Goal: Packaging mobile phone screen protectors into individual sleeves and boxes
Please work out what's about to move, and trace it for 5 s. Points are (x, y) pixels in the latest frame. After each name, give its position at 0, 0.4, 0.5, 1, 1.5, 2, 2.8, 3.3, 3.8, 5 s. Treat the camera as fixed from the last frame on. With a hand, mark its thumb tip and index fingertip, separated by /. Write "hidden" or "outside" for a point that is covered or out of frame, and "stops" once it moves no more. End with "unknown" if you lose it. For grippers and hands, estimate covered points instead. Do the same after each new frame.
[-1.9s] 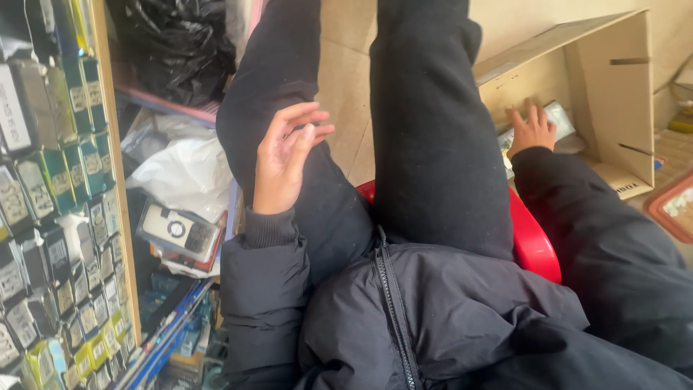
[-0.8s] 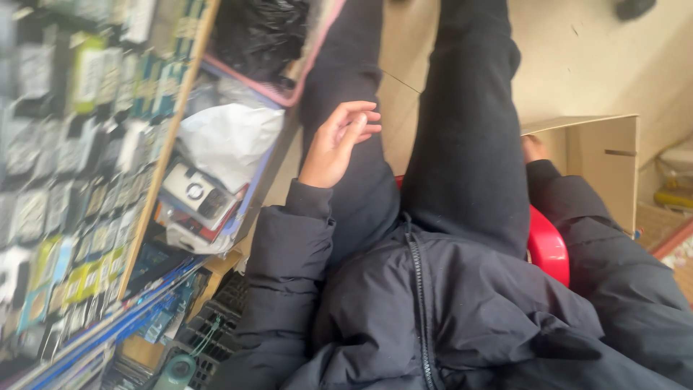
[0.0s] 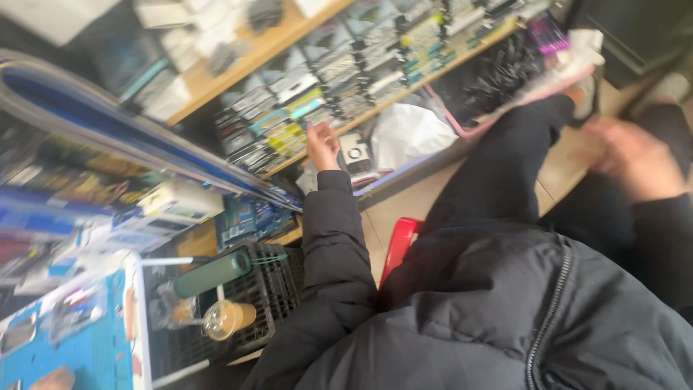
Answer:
black screen protector box: hidden (240, 130) (237, 128) (252, 170) (416, 118) (591, 155) (615, 136) (592, 148) (617, 148) outside
left hand: (311, 127)/(330, 124) (242, 142)/(271, 147) (242, 139)/(268, 149) (251, 190)/(256, 181) (408, 156)/(412, 146) (563, 172)/(556, 172) (544, 169)/(557, 165) (539, 148)/(566, 172) (549, 160)/(557, 168) (527, 141)/(536, 143)
right hand: (607, 132)/(592, 125) (561, 172)/(549, 167) (558, 172)/(547, 167) (563, 175)/(551, 170) (575, 142)/(529, 152) (614, 136)/(601, 144) (612, 139)/(621, 138) (549, 153)/(570, 128) (589, 149)/(618, 131) outside

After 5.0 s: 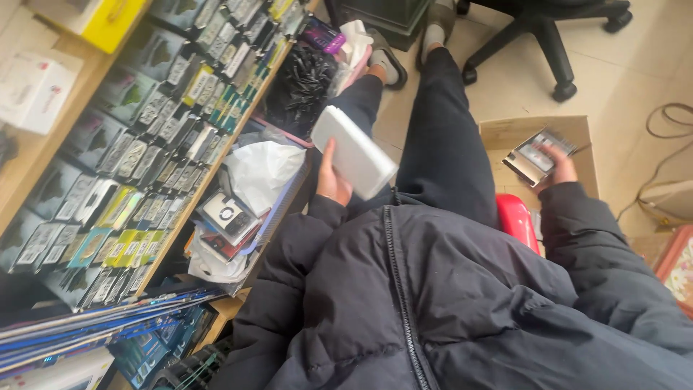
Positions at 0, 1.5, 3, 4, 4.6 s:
stack of white sleeves: (354, 152) (353, 158) (349, 158) (367, 178) (370, 184)
left hand: (331, 140)/(345, 135) (334, 138)/(348, 136) (361, 143)/(355, 145) (362, 153)/(357, 135) (373, 157)/(373, 151)
right hand: (538, 145)/(532, 141) (372, 166)/(345, 156) (377, 121)/(384, 120) (401, 112)/(415, 94) (402, 104)/(401, 105)

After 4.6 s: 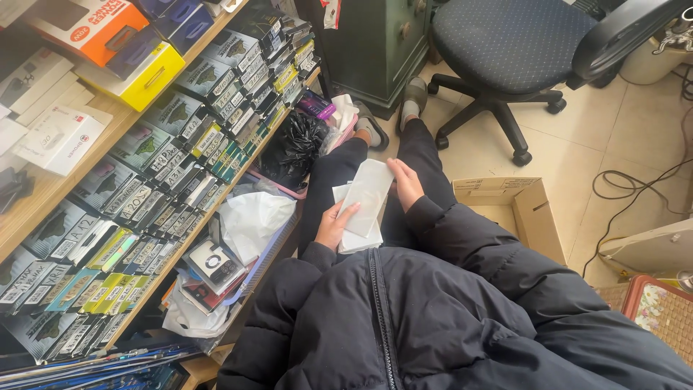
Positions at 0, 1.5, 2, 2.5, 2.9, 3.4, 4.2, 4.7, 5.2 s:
single white sleeve: (365, 197) (367, 199) (350, 197) (347, 197) stops
screen protector with dark printed backing: hidden (401, 155) (376, 169) (367, 176) stops
left hand: (362, 205)/(362, 200) (365, 206)/(362, 213) (355, 196)/(356, 207) stops
right hand: (387, 161)/(386, 163) (407, 147)/(412, 148) (385, 156)/(389, 166) (367, 175)/(360, 161) (361, 184)/(354, 167) (356, 200)/(344, 191) (361, 189)/(351, 180) (359, 198)/(348, 185) (368, 176)/(366, 159)

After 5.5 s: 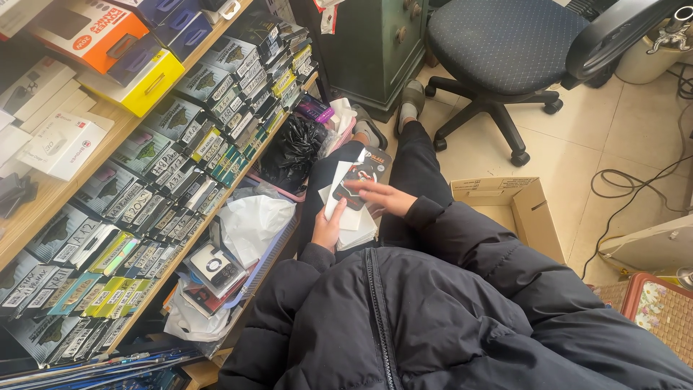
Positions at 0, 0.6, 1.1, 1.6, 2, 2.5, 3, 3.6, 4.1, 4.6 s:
screen protector with dark printed backing: (363, 179) (353, 175) (349, 172) (362, 179) (364, 180) (366, 180) (364, 180) (362, 179) (363, 179) (353, 175)
right hand: (359, 191)/(347, 181) (355, 199)/(342, 193) (354, 202)/(342, 200) (371, 173)/(371, 152) (366, 180)/(359, 165) (353, 211)/(340, 195) (373, 173)/(373, 150) (373, 172)/(373, 151) (361, 186)/(350, 175) (361, 186)/(352, 172)

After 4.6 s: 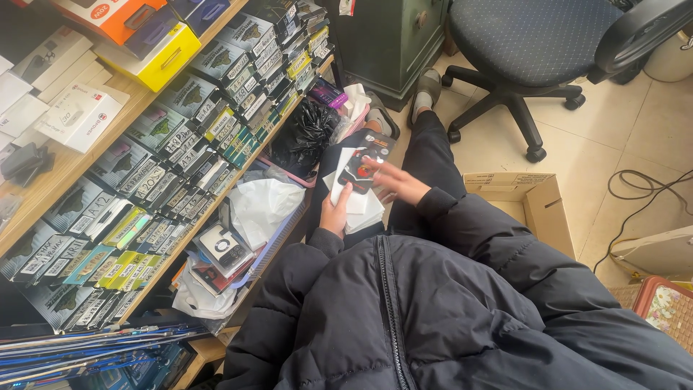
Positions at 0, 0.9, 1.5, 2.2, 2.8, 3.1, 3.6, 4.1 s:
screen protector with dark printed backing: (366, 163) (378, 168) (377, 167) (381, 169) (376, 168) stops
right hand: (373, 174)/(365, 159) (390, 158)/(398, 135) (371, 184)/(358, 171) (368, 190)/(355, 177) (369, 186)/(359, 172) (378, 168)/(372, 152) (370, 183)/(361, 166) (387, 161)/(392, 138)

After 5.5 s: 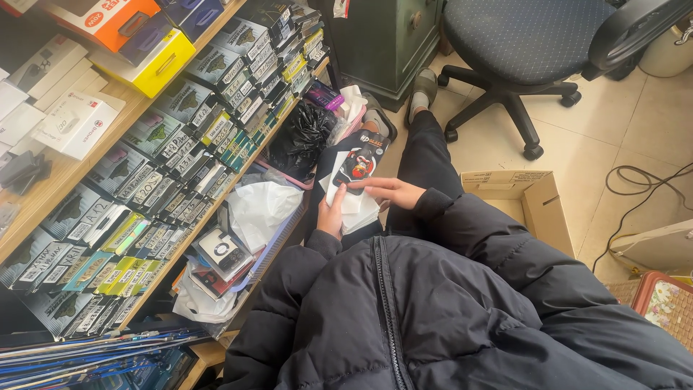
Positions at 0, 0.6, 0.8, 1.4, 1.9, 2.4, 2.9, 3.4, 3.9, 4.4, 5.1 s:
screen protector with dark printed backing: (361, 164) (373, 171) (374, 171) (376, 174) (378, 171) (375, 173) (375, 170) (372, 169) (367, 169) (372, 171) (366, 166)
left hand: (348, 181)/(350, 183) (360, 186)/(360, 189) (359, 185)/(360, 189) (363, 187)/(364, 192) (362, 188)/(363, 192) (362, 187)/(363, 191) (361, 186)/(361, 191) (355, 184)/(356, 186) (355, 185)/(356, 186) (359, 185)/(359, 187) (352, 184)/(353, 185)
right hand: (365, 186)/(351, 181) (385, 160)/(386, 141) (375, 169)/(373, 150) (381, 166)/(380, 145) (366, 193)/(351, 179) (380, 167)/(380, 147) (374, 171)/(371, 153) (367, 184)/(355, 177) (374, 170)/(370, 151) (377, 165)/(376, 145) (372, 171)/(361, 173)

